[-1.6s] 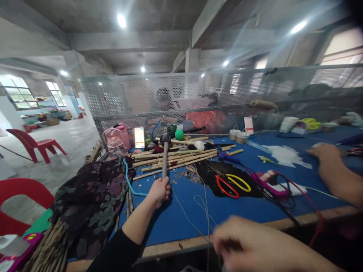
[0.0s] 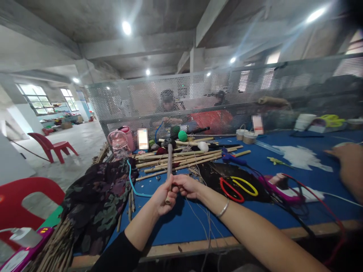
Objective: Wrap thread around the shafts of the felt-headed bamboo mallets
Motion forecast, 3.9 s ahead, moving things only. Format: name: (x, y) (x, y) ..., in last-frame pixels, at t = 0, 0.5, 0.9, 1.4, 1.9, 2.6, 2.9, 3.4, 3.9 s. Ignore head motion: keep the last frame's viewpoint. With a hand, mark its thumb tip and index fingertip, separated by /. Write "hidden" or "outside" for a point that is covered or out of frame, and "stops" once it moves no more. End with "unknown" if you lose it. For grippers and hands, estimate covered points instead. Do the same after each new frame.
bamboo mallet with dark felt head: (170, 169) (177, 168) (175, 166) (179, 166) (178, 166) stops
thin beige thread: (204, 218) (205, 214) stops
left hand: (173, 174)/(176, 186) (185, 185)/(177, 192) (185, 182)/(179, 188) (187, 187)/(182, 193) (186, 187)/(180, 195) (184, 183)/(180, 190) (186, 184)/(183, 192) (185, 184)/(183, 191) (184, 183)/(183, 189)
right hand: (170, 182)/(171, 183) (175, 180)/(180, 183) (175, 176)/(178, 181) (178, 179)/(180, 182) (178, 180)/(182, 182) (178, 179)/(178, 181) stops

